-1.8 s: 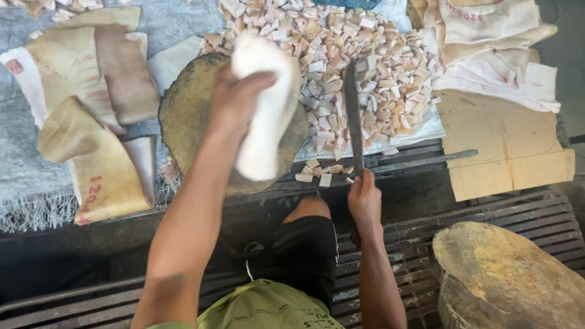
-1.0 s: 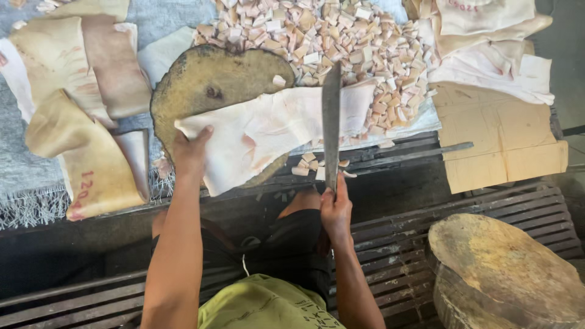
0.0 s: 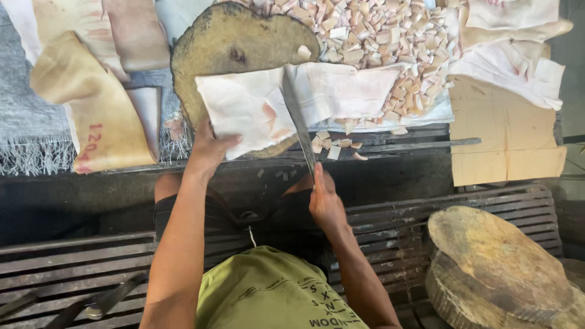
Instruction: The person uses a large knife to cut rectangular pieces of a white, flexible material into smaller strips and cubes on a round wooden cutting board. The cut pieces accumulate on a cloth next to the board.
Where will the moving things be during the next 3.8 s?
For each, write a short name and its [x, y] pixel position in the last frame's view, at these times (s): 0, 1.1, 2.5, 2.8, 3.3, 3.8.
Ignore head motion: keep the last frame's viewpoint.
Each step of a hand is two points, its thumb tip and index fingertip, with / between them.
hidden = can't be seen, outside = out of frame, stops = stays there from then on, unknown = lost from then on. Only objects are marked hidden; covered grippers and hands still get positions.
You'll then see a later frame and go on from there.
large machete knife: [299, 123] [398, 87] [279, 113] [458, 110] [287, 129] [281, 133]
white pork skin sheet: [279, 102] [270, 120] [237, 115] [241, 117] [236, 126] [233, 125]
left hand: [241, 138]/[227, 115] [234, 164]/[224, 143] [238, 132]/[221, 123] [238, 135]/[221, 123] [238, 143]/[221, 131] [235, 145]/[218, 135]
right hand: [315, 188]/[323, 160] [337, 164]/[348, 147] [306, 182]/[311, 155] [334, 191]/[357, 176] [308, 192]/[312, 166] [308, 200]/[311, 173]

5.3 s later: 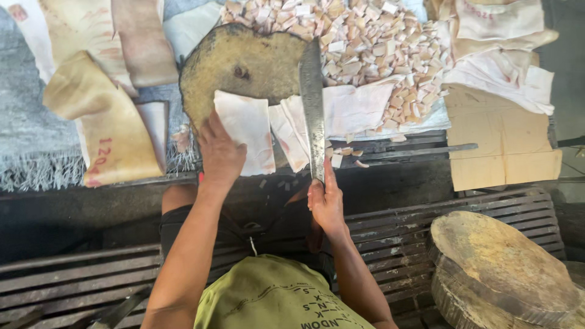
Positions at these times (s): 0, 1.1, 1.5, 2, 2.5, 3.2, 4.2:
large machete knife: [314, 114] [318, 126] [293, 131] [320, 112] [290, 116] [297, 124] [283, 103]
white pork skin sheet: [245, 131] [241, 137] [246, 136] [272, 142] [266, 142] [267, 142] [271, 149]
long white pork skin strip: [287, 137] [224, 66] stops
left hand: [244, 138]/[218, 106] [216, 67]/[177, 46] [262, 128]/[226, 97] [283, 142]/[289, 110] [234, 166]/[248, 149] [239, 160]/[245, 146] [281, 131]/[279, 117]
right hand: [316, 184]/[328, 158] [318, 187]/[327, 163] [317, 190]/[316, 167] [330, 175]/[337, 152] [313, 185]/[316, 159] [321, 191]/[321, 165] [309, 166]/[310, 140]

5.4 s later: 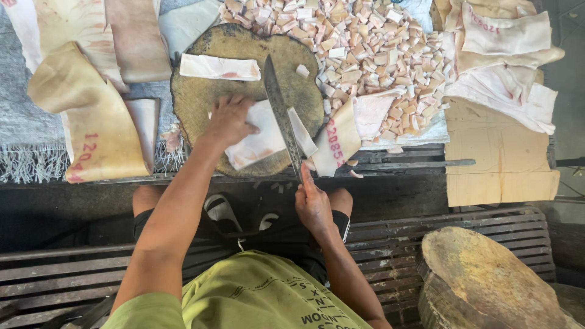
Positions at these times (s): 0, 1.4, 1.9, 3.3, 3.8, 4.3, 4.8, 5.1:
large machete knife: [282, 117] [283, 135] [276, 107] [333, 137] [319, 135] [311, 141] [285, 124] [272, 130]
white pork skin sheet: [254, 135] [261, 151] [262, 154] [223, 136] [223, 136] [230, 137] [258, 145] [257, 145]
tan pork skin strip: [303, 132] [303, 132] [303, 132] [297, 143] [234, 60] [225, 89] stops
tan pork skin strip: hidden hidden [289, 120] [285, 149] [236, 53] [225, 50] stops
left hand: [262, 132]/[257, 99] [252, 151]/[245, 125] [265, 134]/[262, 112] [269, 142]/[276, 136] [232, 94]/[226, 42] [227, 132]/[197, 100] [247, 136]/[232, 123] [242, 141]/[229, 118]
right hand: [301, 189]/[306, 163] [307, 195]/[308, 174] [297, 174]/[300, 147] [328, 191]/[340, 168] [318, 192]/[328, 169] [312, 196]/[322, 172] [303, 199]/[309, 171] [301, 200]/[302, 172]

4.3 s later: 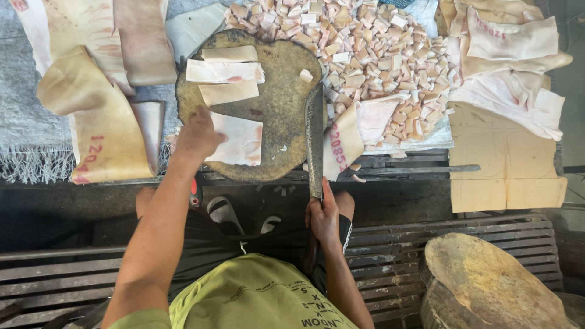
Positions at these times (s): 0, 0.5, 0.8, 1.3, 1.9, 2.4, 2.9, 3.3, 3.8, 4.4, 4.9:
large machete knife: [314, 144] [288, 127] [276, 134] [279, 141] [268, 133] [418, 107] [281, 141] [269, 137] [323, 134] [333, 131] [316, 138]
white pork skin sheet: [233, 140] [261, 148] [260, 148] [261, 150] [256, 148] [259, 147] [259, 152] [264, 161] [251, 158] stops
pink-stained pork skin strip: hidden hidden hidden [290, 141] [290, 141] [290, 141] [290, 141] [290, 141] [290, 141] [290, 130] [231, 59]
white pork skin strip: hidden hidden hidden hidden hidden hidden [275, 146] [275, 146] [275, 146] [280, 135] [240, 78]
left hand: [231, 135]/[201, 104] [251, 139]/[236, 126] [246, 144]/[233, 121] [248, 143]/[233, 120] [244, 146]/[233, 130] [242, 146]/[234, 132] [256, 153]/[236, 131] [265, 163]/[262, 147] [263, 147]/[289, 115] [270, 142]/[279, 132] [241, 149]/[268, 137]
right hand: [315, 200]/[324, 176] [306, 202]/[312, 175] [303, 204]/[305, 176] [301, 216]/[305, 187] [298, 210]/[299, 184] [336, 212]/[372, 200] [299, 210]/[306, 184] [301, 207]/[300, 181] [319, 202]/[332, 178] [327, 193]/[339, 170] [315, 199]/[327, 174]

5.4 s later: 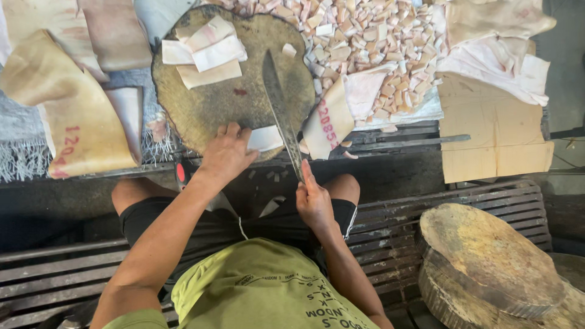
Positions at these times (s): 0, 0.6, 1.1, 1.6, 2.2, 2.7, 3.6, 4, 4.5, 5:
large machete knife: [282, 114] [284, 121] [293, 109] [308, 102] [264, 128] [258, 130] [340, 82] [308, 111] [295, 112] [284, 119]
white pork skin strip: [219, 53] [219, 53] [219, 53] [219, 53] [219, 53] [219, 53] [230, 54] [241, 68] [273, 140] [267, 141]
left hand: [255, 153]/[245, 134] [255, 158]/[244, 141] [237, 164]/[242, 152] [242, 159]/[249, 145] [249, 153]/[253, 143] [249, 156]/[253, 147] [224, 74]/[212, 42] [238, 76]/[241, 59] [261, 140]/[260, 130] [244, 138]/[247, 134]
right hand: [301, 185]/[307, 159] [305, 189]/[306, 166] [308, 192]/[315, 173] [312, 190]/[325, 172] [296, 198]/[295, 171] [294, 202]/[293, 174] [343, 151]/[352, 128] [310, 176]/[319, 152] [312, 189]/[322, 164] [307, 193]/[310, 166]

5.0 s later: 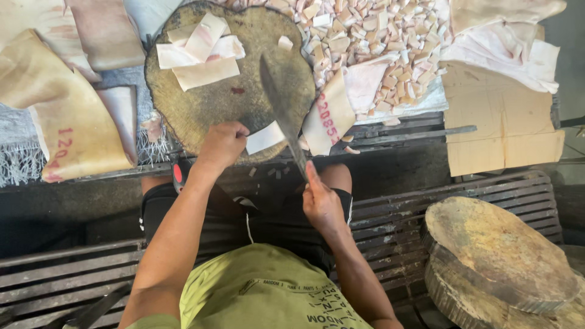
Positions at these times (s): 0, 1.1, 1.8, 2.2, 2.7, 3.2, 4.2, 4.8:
large machete knife: [282, 114] [273, 120] [290, 113] [296, 115] [325, 101] [311, 113] [310, 94] [313, 87]
tan pork skin strip: [207, 74] [207, 74] [207, 74] [207, 74] [221, 54] [193, 78] [262, 141] [258, 147]
left hand: [242, 135]/[245, 131] [264, 152]/[258, 135] [256, 157]/[250, 141] [215, 92]/[215, 65] [238, 85]/[210, 53] [237, 74]/[228, 57] [248, 143]/[249, 131] [242, 143]/[242, 133]
right hand: [309, 190]/[310, 162] [306, 191]/[305, 163] [316, 198]/[320, 170] [322, 173]/[317, 151] [324, 166]/[333, 141] [311, 177]/[321, 151] [320, 181]/[331, 153] [327, 187]/[338, 160]

